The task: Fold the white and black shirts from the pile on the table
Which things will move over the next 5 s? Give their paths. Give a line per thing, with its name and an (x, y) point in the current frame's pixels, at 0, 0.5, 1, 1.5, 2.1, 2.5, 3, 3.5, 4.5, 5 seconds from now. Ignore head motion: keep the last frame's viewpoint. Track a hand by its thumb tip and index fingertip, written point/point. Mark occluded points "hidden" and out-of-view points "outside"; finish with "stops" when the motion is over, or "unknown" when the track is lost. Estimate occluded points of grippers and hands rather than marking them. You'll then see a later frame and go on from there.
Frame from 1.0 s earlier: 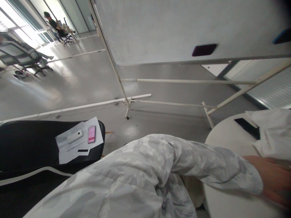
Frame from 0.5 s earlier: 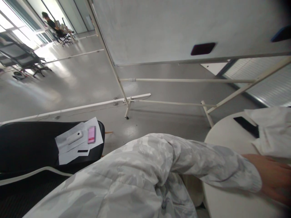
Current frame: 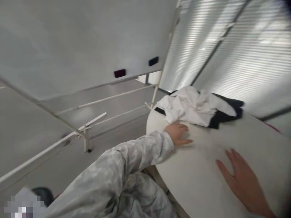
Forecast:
white T-shirt: (191, 106) (191, 106) (191, 106) (191, 106) (191, 106) (191, 106) (191, 106) (192, 105) (192, 121) (203, 130)
left hand: (192, 143)/(187, 131) (194, 143)/(197, 127) (191, 148)/(194, 134) (191, 149)/(193, 133) (192, 149)/(193, 133) (192, 149)/(193, 133) (198, 123)/(196, 118) (193, 104)/(188, 103) (222, 161)/(221, 157) (197, 127)/(193, 119)

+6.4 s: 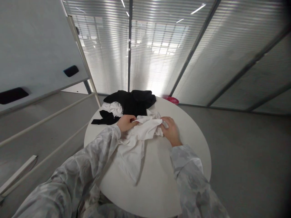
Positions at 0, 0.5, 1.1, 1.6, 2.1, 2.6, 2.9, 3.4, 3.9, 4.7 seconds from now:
white T-shirt: (139, 134) (133, 132) (136, 140) (139, 143) (137, 141) (138, 140) (139, 140) (135, 133) (135, 134) (138, 135)
left hand: (138, 122)/(136, 124) (120, 119)/(120, 119) (137, 133)/(131, 136) (137, 119)/(137, 117) (131, 117)/(129, 119) (132, 120)/(133, 120) (136, 119)/(133, 120) (116, 107)/(115, 110) (125, 114)/(123, 111) (122, 115)/(122, 113)
right hand: (162, 124)/(160, 121) (170, 122)/(168, 120) (160, 122)/(162, 118) (158, 124)/(158, 118) (162, 123)/(162, 119) (163, 122)/(165, 119) (161, 123)/(163, 119) (170, 120)/(171, 118) (164, 120)/(165, 116) (169, 123)/(165, 121)

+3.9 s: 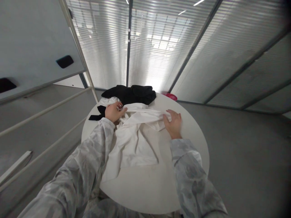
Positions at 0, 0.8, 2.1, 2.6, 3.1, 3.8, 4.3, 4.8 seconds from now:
white T-shirt: (135, 130) (138, 131) (143, 125) (143, 129) (143, 131) stops
left hand: (125, 109)/(122, 106) (121, 110)/(122, 108) (124, 115)/(129, 113) (131, 121)/(129, 123) (127, 111)/(124, 106) (129, 110)/(126, 112) (125, 109)/(123, 110) (130, 106)/(129, 106)
right hand: (165, 116)/(166, 112) (169, 119)/(165, 117) (167, 121)/(164, 120) (152, 127)/(148, 128) (157, 122)/(156, 119) (158, 112)/(161, 108) (161, 116)/(160, 114) (158, 119)/(158, 119)

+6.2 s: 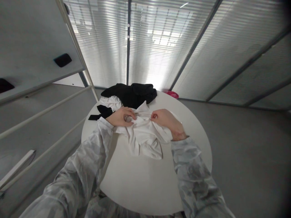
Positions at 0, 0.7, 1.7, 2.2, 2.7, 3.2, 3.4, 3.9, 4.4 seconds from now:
white T-shirt: (145, 130) (143, 122) (144, 119) (144, 121) (145, 120) (146, 120) (146, 118) stops
left hand: (134, 124)/(136, 121) (132, 116)/(132, 115) (128, 110)/(125, 109) (132, 121)/(130, 121) (133, 123)/(129, 122) (132, 124)/(131, 123) (132, 116)/(131, 116) (127, 108)/(127, 110) (130, 110)/(130, 110)
right hand: (151, 119)/(152, 120) (146, 136)/(149, 126) (163, 111)/(162, 105) (154, 125)/(152, 125) (158, 117)/(157, 119) (158, 115)/(158, 116) (159, 115)/(157, 117) (154, 124)/(154, 120) (147, 121)/(146, 121)

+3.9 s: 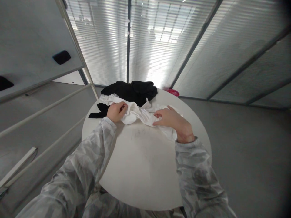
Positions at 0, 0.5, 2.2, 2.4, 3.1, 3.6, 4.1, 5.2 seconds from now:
white T-shirt: (144, 115) (144, 116) (150, 134) (150, 134) (151, 133) (150, 131) (145, 124) (143, 124)
left hand: (127, 106)/(127, 108) (130, 108)/(130, 108) (132, 119)/(136, 119) (134, 119)/(137, 120) (137, 116)/(137, 113) (136, 118)/(137, 112) (123, 106)/(123, 101) (133, 127)/(132, 118)
right hand: (155, 122)/(154, 118) (147, 119)/(147, 119) (149, 119)/(149, 121) (144, 117)/(141, 107) (143, 117)/(146, 115) (150, 111)/(148, 111) (157, 107)/(160, 107) (147, 123)/(148, 120)

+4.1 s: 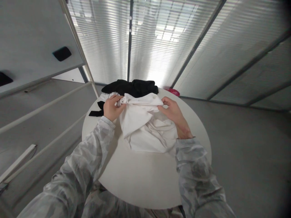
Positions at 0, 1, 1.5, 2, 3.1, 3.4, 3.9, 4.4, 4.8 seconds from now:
white T-shirt: (145, 122) (143, 123) (151, 139) (155, 132) (155, 134) (155, 130) (153, 127) (151, 127) (148, 128)
left hand: (124, 104)/(124, 99) (133, 125)/(133, 117) (128, 127)/(129, 126) (108, 106)/(106, 93) (129, 101)/(122, 103) (131, 97)/(126, 95) (129, 90)/(127, 89) (135, 122)/(137, 116) (122, 133)/(125, 134)
right hand: (158, 106)/(161, 106) (148, 122)/(149, 119) unknown

